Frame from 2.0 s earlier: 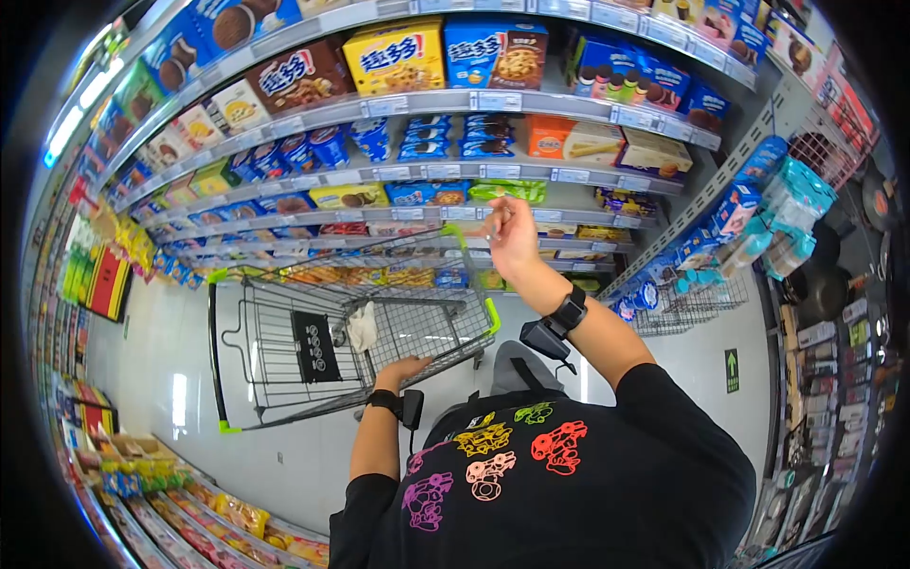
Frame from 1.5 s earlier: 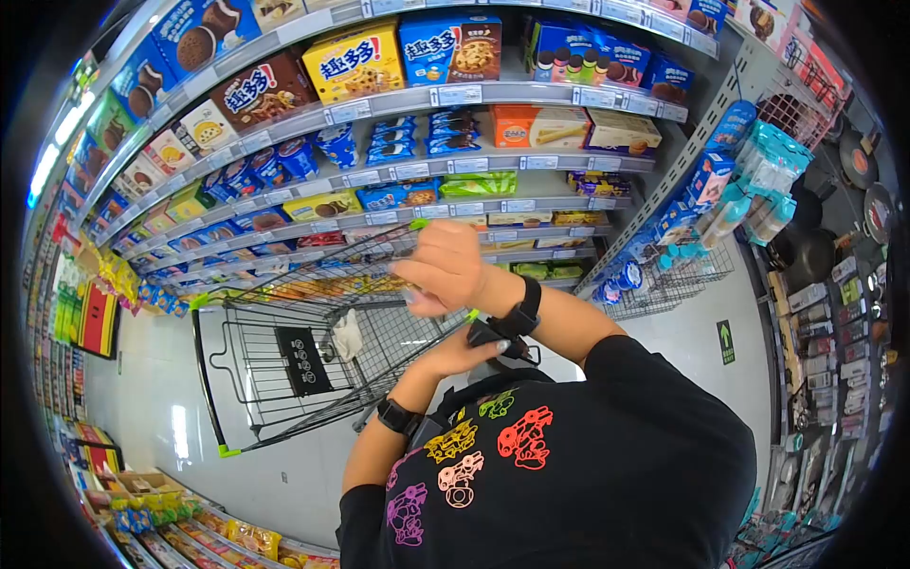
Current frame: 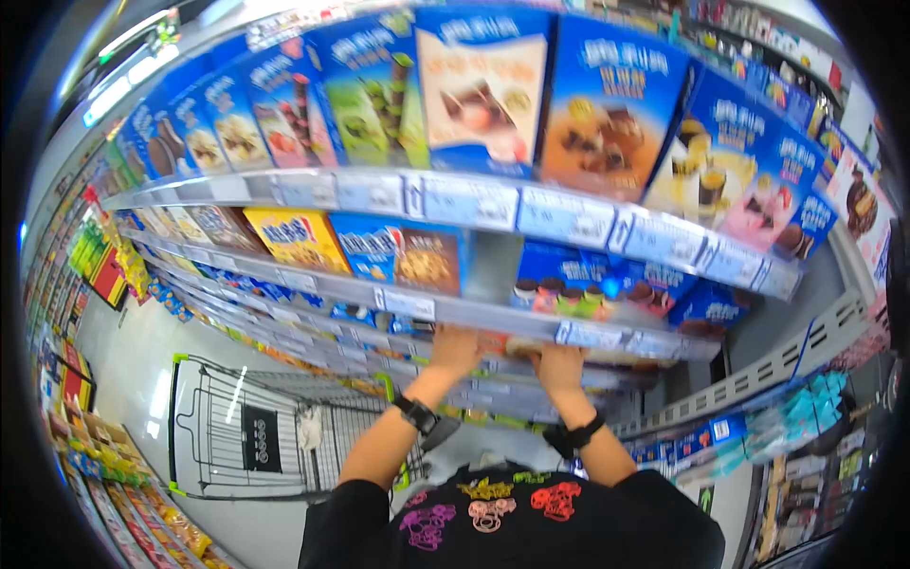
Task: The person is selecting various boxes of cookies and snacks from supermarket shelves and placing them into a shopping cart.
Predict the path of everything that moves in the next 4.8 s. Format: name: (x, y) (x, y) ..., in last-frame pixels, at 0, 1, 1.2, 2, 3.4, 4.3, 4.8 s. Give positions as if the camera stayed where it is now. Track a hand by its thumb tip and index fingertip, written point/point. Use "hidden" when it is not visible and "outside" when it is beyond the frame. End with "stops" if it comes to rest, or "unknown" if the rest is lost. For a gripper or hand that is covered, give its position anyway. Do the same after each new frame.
orange and cream biscuit box: (509, 346) (314, 450) (289, 479) (342, 450) (390, 416) (391, 424) (391, 424)
left hand: (487, 347)/(476, 324) (337, 484)/(316, 449) (306, 495)/(301, 477) (332, 451)/(321, 437) (381, 438)/(399, 445) (428, 382)/(432, 371) (574, 375)/(573, 344)
right hand: (533, 359)/(548, 335) (347, 473)/(348, 448) (313, 495)/(311, 472) (356, 458)/(362, 436) (385, 436)/(399, 423) (525, 386)/(535, 368) (659, 352)/(683, 350)

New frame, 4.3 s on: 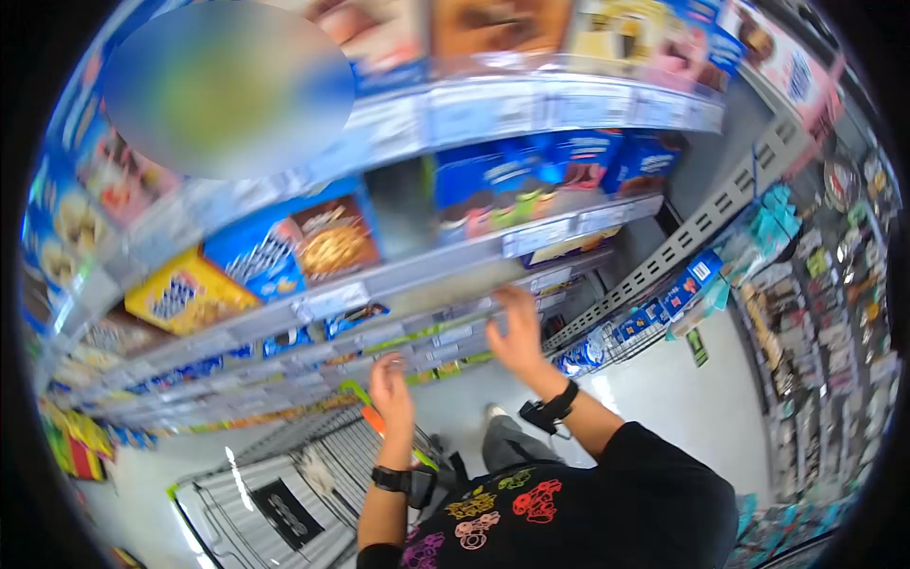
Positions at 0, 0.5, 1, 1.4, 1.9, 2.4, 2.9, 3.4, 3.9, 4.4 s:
cream and purple cookie box: (572, 245) (565, 246) (561, 247) (568, 252) (514, 352) outside (406, 554) (432, 556) (429, 540) (426, 532)
left hand: (398, 368)/(395, 356) (534, 284)/(517, 256) (564, 278)/(543, 237) (555, 304)/(520, 260) (486, 417)/(437, 390) outside (357, 566)/(367, 548) (371, 536)/(385, 511) (370, 517)/(386, 494) (366, 510)/(381, 490)
right hand: (495, 320)/(497, 296) (604, 225)/(624, 214) (612, 222)/(616, 220) (627, 245)/(630, 232) (582, 377)/(605, 342) outside (300, 436)/(281, 449) (289, 379)/(285, 387) (275, 455)/(278, 449) (248, 447)/(245, 438)

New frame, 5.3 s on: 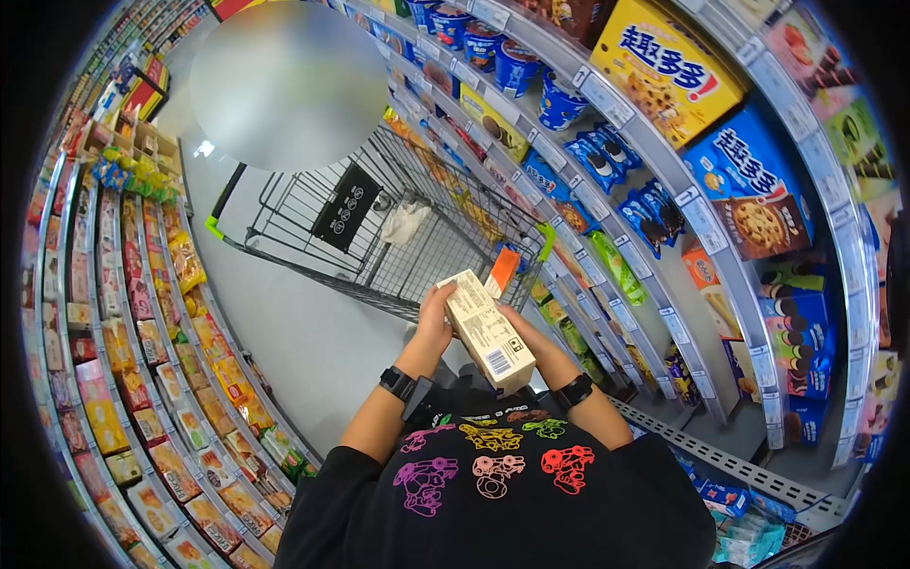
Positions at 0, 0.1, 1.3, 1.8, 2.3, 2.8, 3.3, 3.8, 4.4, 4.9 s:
cream and purple cookie box: (488, 330) (479, 319) (468, 261) (466, 259) (466, 259) (466, 259) (466, 259) (466, 259) (466, 259) (481, 271)
orange and cream biscuit box: (710, 289) (710, 289) hidden hidden hidden (695, 308) (663, 289) (432, 225) (443, 253) (457, 274)
left hand: (450, 286)/(459, 285) (444, 270)/(450, 268) (481, 274)/(483, 269) (681, 323)/(699, 300) (714, 282)/(709, 268) (688, 287)/(696, 278) (625, 300)/(652, 251) (427, 220)/(417, 220) (440, 263)/(441, 264) (457, 277)/(449, 276)
right hand: (493, 309)/(475, 306) (486, 297)/(471, 290) (491, 271)/(501, 253) (729, 341)/(742, 337) (714, 336)/(723, 328) (713, 326)/(723, 318) (659, 331)/(685, 321) (433, 244)/(459, 242) (431, 275)/(449, 268) (468, 290)/(489, 283)

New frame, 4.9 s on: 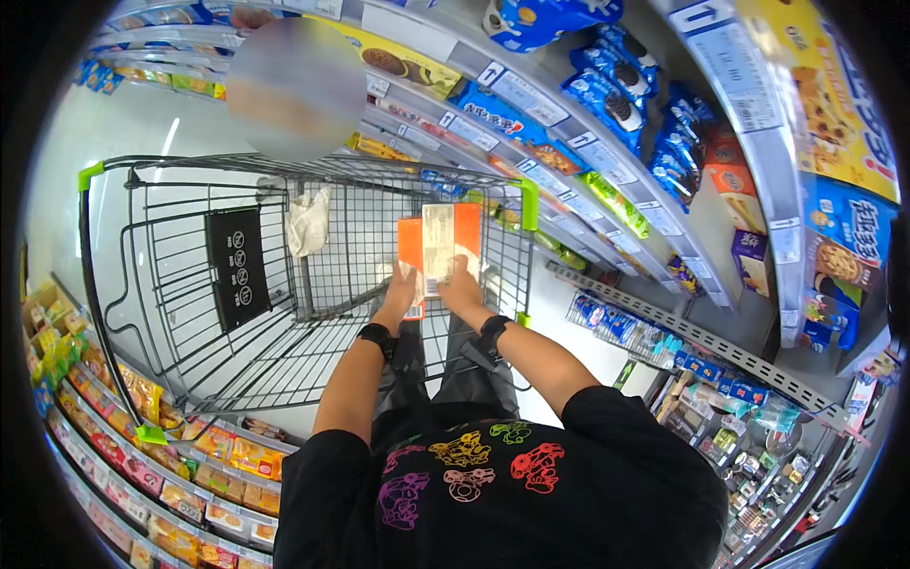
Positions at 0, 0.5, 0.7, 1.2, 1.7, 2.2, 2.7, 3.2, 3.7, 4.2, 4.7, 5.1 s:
cream and purple cookie box: (751, 263) (751, 263) (751, 263) (752, 260) (751, 257) (751, 257) (753, 281) (653, 347) (380, 274) (380, 267) (371, 270) (371, 270)
left hand: (413, 268)/(398, 262) (527, 260)/(518, 239) (666, 304)/(680, 284) (725, 304)/(740, 280) (712, 310)/(732, 289) (699, 305)/(724, 286) (704, 313)/(729, 293) (601, 339)/(620, 303) (362, 290)/(347, 284) (374, 277)/(385, 277) (412, 257)/(397, 238) (634, 281)/(662, 250)
right hand: (438, 284)/(456, 261) (567, 307)/(564, 288) (723, 293)/(736, 281) (743, 276)/(765, 263) (740, 273)/(767, 261) (740, 268)/(753, 261) (747, 288)/(774, 284) (634, 391)/(697, 382) (363, 256)/(392, 233) (370, 288)/(384, 271) (447, 311)/(442, 296) (715, 251)/(733, 241)

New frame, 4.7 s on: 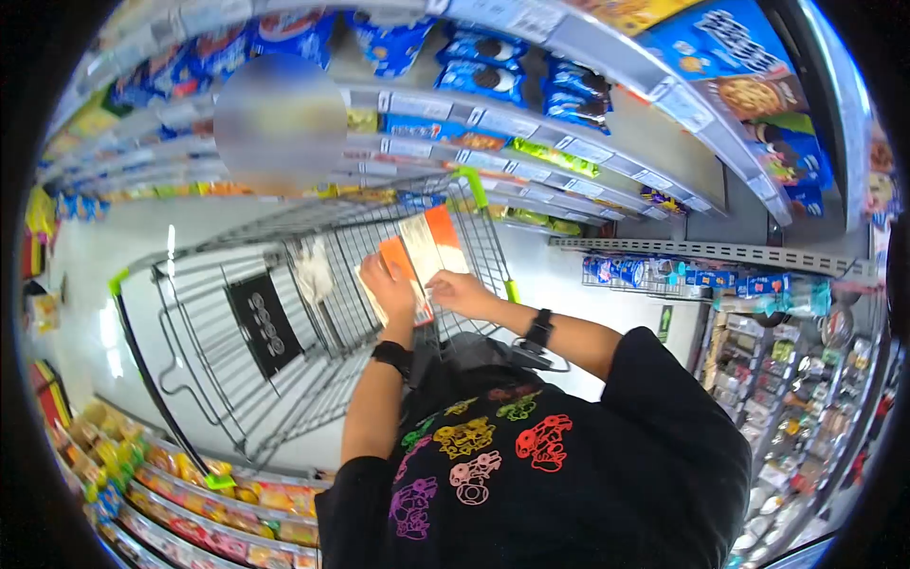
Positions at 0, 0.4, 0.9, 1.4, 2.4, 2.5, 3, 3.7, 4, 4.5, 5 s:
orange and cream biscuit box: hidden hidden hidden hidden (518, 278) (445, 339) (343, 384) (331, 306) (334, 294) (336, 304) (339, 315)
left hand: (395, 263)/(378, 252) (559, 206)/(565, 169) (664, 151)/(661, 133) (674, 134)/(674, 122) (511, 306)/(538, 285) (438, 363)/(453, 344) (351, 412)/(304, 405) (343, 311)/(349, 307) (347, 314)/(358, 312) (349, 321)/(363, 326) (342, 321)/(365, 328)
right hand: (436, 297)/(429, 287) (636, 152)/(649, 136) (666, 140)/(672, 125) (670, 150)/(670, 136) (563, 292)/(584, 253) (502, 334)/(502, 299) (374, 384)/(382, 348) (347, 338)/(366, 314) (349, 319)/(359, 301) (363, 350)/(357, 319) (353, 349)/(352, 317)

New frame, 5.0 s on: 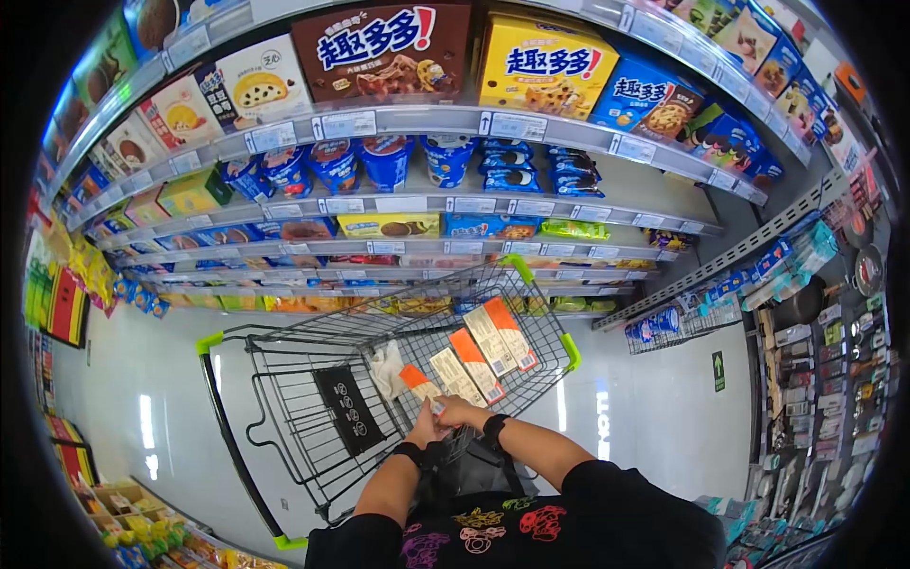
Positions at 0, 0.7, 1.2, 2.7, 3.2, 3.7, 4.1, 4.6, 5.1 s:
left hand: (426, 395)/(445, 404) (438, 405)/(448, 408) (446, 424)/(449, 431) unknown
right hand: (436, 423)/(432, 397) (437, 415)/(447, 402) (453, 408)/(447, 400) (802, 520)/(827, 488) unknown

